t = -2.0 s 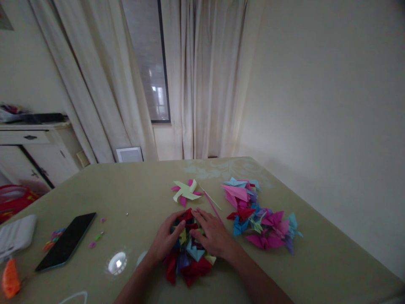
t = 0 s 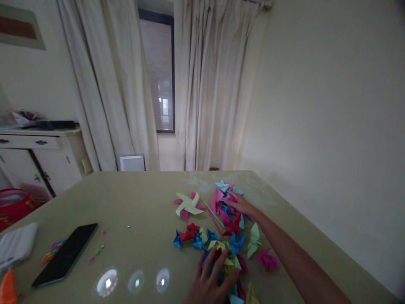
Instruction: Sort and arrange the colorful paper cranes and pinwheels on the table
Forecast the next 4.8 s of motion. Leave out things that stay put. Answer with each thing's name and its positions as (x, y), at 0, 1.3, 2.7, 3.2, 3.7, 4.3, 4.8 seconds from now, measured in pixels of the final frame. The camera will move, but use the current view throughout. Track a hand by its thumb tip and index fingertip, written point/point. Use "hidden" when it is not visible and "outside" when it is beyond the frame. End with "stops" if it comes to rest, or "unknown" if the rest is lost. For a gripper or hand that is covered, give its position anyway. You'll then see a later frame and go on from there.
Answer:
pile of colorful origami pieces: (221, 241) (216, 229) (200, 230) (205, 226) (204, 226) (195, 229) (202, 226)
green and pink paper pinwheel: (189, 205) (173, 210) (178, 267) (222, 264) (211, 258) (202, 223) (208, 225)
left hand: (227, 290)/(237, 271) (206, 221)/(204, 214) (181, 294)/(183, 253) outside/(223, 253) (198, 203)/(194, 195) (180, 255)/(183, 233) (186, 279)/(186, 244)
right hand: (220, 199)/(222, 192) (240, 240)/(243, 216) (217, 241)/(222, 212) (207, 217)/(207, 197) (226, 287)/(216, 255) (210, 225)/(208, 203) (209, 299)/(199, 279)

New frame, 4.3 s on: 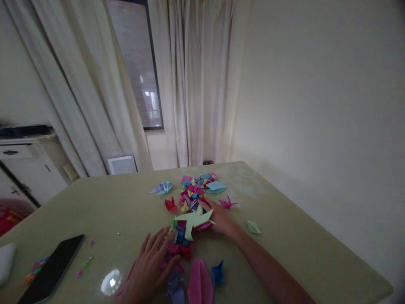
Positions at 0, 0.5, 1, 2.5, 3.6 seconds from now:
pile of colorful origami pieces: (188, 226) (195, 223) (193, 221) (193, 205) (190, 238)
green and pink paper pinwheel: (194, 220) (200, 222) (197, 216) (191, 221) (205, 248)
left hand: (174, 255)/(176, 232) (181, 276)/(178, 244) (189, 296)/(192, 265) (180, 188)/(178, 183) (187, 217)/(186, 206)
right hand: (202, 221)/(199, 200) (205, 290)/(193, 275) (195, 232)/(195, 206) (204, 180)/(207, 173) (203, 283)/(196, 255)

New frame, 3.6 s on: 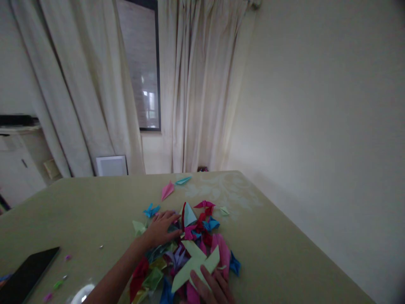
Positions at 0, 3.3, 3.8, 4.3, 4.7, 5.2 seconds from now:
pile of colorful origami pieces: (182, 253) (186, 249) (189, 247) (188, 243) (184, 246) (174, 250)
green and pink paper pinwheel: (197, 264) (200, 229) (202, 218) (202, 218) (194, 209) (170, 211)
left hand: (180, 229)/(180, 216) (178, 287)/(194, 272) (173, 228)/(176, 223) (172, 233)/(175, 221) (158, 273)/(163, 245) outside/(212, 260)
right hand: outside/(188, 274) (171, 209)/(172, 208) (210, 273)/(209, 234) (200, 260)/(200, 231) (208, 231)/(202, 214) (178, 218)/(175, 208)

